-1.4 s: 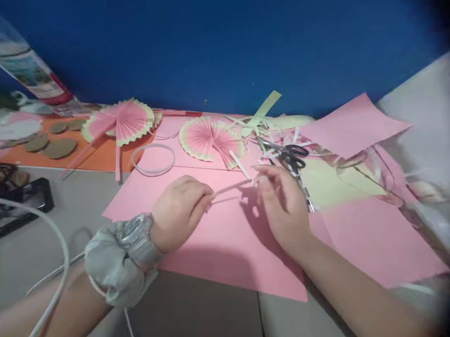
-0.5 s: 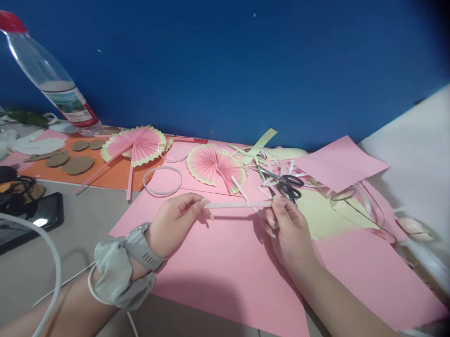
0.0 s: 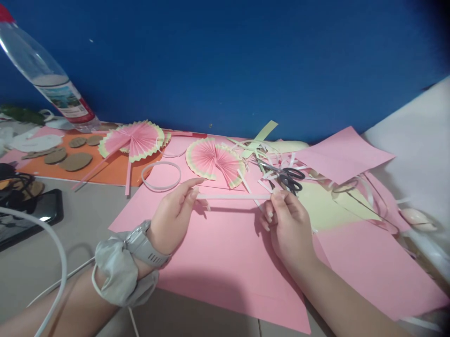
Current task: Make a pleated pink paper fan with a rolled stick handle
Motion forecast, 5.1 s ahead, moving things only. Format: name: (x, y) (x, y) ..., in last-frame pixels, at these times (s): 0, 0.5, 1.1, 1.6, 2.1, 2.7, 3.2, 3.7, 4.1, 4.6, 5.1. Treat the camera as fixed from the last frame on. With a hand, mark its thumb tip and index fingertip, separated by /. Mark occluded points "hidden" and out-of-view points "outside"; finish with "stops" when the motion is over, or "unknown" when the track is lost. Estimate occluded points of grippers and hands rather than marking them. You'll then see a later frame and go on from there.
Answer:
narrow folded pink paper stick: (232, 197) (221, 193) (198, 210) (166, 248) (175, 228) (202, 213) (226, 192) (212, 192) (210, 205) (222, 211) (228, 240)
left hand: (197, 189)/(204, 179) (185, 179)/(179, 173) (195, 217)/(229, 200) (230, 227)/(219, 248) (231, 225)/(214, 240) (210, 201)/(192, 222) (182, 183)/(170, 198) (186, 183)/(195, 176) (205, 193)/(206, 200) (224, 221)/(221, 237) (224, 231)/(215, 247)
right hand: (273, 190)/(276, 207) (266, 196)/(266, 215) (253, 208)/(250, 227) (238, 227)/(247, 246) (234, 230)/(241, 248) (253, 209)/(258, 230) (268, 190)/(278, 215) (254, 201)/(260, 222) (235, 220)/(226, 218) (231, 226)/(230, 239) (232, 237)/(245, 247)

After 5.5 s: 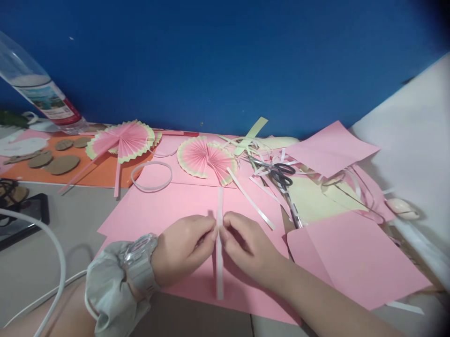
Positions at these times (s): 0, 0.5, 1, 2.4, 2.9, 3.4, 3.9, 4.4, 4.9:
narrow folded pink paper stick: (219, 242) (219, 256) (224, 265) (210, 274) (215, 276) (222, 252) (220, 250) (219, 246) (219, 233)
left hand: (216, 230)/(206, 244) (214, 231)/(205, 244) (215, 235)/(207, 248) (215, 223)/(211, 239) (215, 231)/(207, 244) (214, 224)/(213, 237) (214, 229)/(210, 239) stops

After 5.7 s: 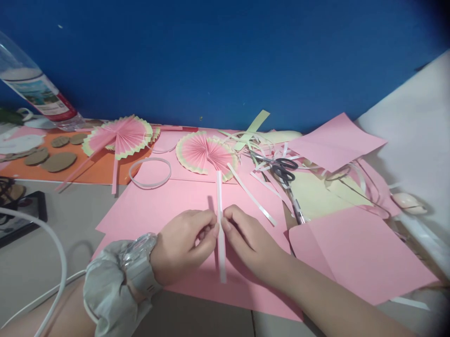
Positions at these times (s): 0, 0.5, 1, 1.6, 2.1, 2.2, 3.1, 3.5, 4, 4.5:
narrow folded pink paper stick: (221, 226) (218, 221) (220, 219) (220, 214) (221, 209) (221, 207) (219, 201) (219, 199) (217, 195) (220, 194)
left hand: (215, 227)/(207, 238) (214, 223)/(211, 235) (217, 226)/(216, 236) (217, 222)/(215, 235) (215, 225)/(211, 235) (216, 227)/(210, 240) (216, 221)/(214, 235) (215, 223)/(209, 235) (215, 218)/(213, 229) (217, 224)/(210, 237)
right hand: (224, 218)/(227, 233) (223, 225)/(225, 238) (225, 227)/(232, 239) (224, 226)/(235, 236) stops

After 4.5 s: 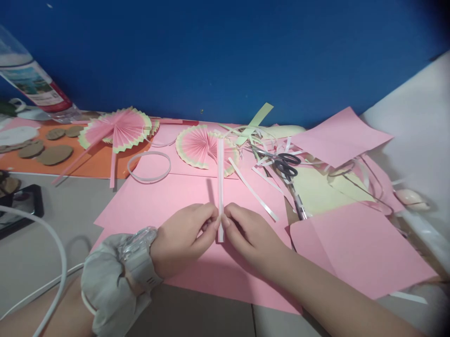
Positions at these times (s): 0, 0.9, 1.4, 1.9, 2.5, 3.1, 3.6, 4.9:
narrow folded pink paper stick: (221, 189) (215, 183) (216, 176) (220, 169) (223, 170) (205, 159) (198, 159) (209, 167)
left hand: (218, 219)/(210, 232) (215, 218)/(209, 232) (217, 222)/(209, 235) (215, 218)/(207, 230) (218, 220)/(215, 233) (216, 212)/(214, 228) (216, 207)/(217, 222) (215, 219)/(217, 227)
right hand: (224, 218)/(233, 232) (224, 223)/(230, 235) (227, 214)/(229, 224) (224, 220)/(235, 233) (226, 213)/(229, 228) (226, 219)/(219, 210) (228, 215)/(220, 209) (238, 202)/(236, 198)

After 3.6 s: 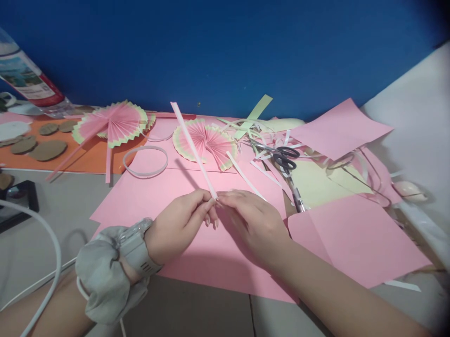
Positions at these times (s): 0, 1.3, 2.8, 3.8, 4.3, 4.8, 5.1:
narrow folded pink paper stick: (195, 152) (206, 160) (230, 175) (211, 163) (208, 163) (208, 166) (213, 168)
white tape backing strip: hidden hidden (313, 81) (304, 136) stops
left hand: (213, 200)/(215, 215) (212, 212)/(214, 220) (216, 223)/(211, 233) (212, 211)/(212, 222) (208, 205)/(211, 218) (207, 209)/(211, 220) (208, 210)/(210, 221)
right hand: (225, 208)/(217, 203) (235, 195)/(234, 191) (367, 27)/(372, 64) (223, 207)/(226, 215) (223, 208)/(227, 217) (221, 210)/(226, 219) (220, 208)/(225, 221)

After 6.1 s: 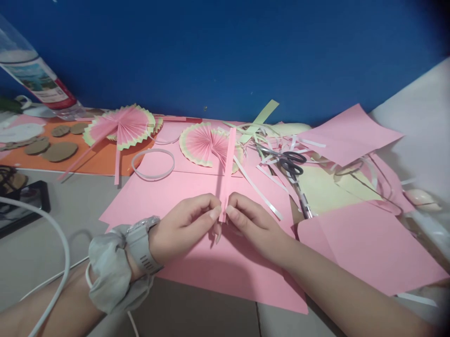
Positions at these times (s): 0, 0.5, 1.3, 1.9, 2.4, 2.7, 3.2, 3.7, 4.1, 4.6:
narrow folded pink paper stick: (228, 174) (230, 175) (251, 171) (250, 176) (254, 181) (258, 177) (259, 179) (257, 179) (252, 180) (257, 180)
left hand: (221, 209)/(219, 225) (223, 214)/(225, 228) (232, 228)/(221, 238) (229, 224)/(218, 236) (231, 226)/(216, 239) (233, 219)/(222, 244) (232, 215)/(230, 233) (234, 223)/(226, 239) (233, 212)/(226, 233) (234, 217)/(224, 234)
right hand: (226, 205)/(233, 223) (219, 209)/(229, 222) (226, 211)/(228, 225) (224, 207)/(229, 224) (231, 200)/(235, 219) (228, 204)/(231, 219) (229, 198)/(234, 218) (231, 195)/(236, 217) stops

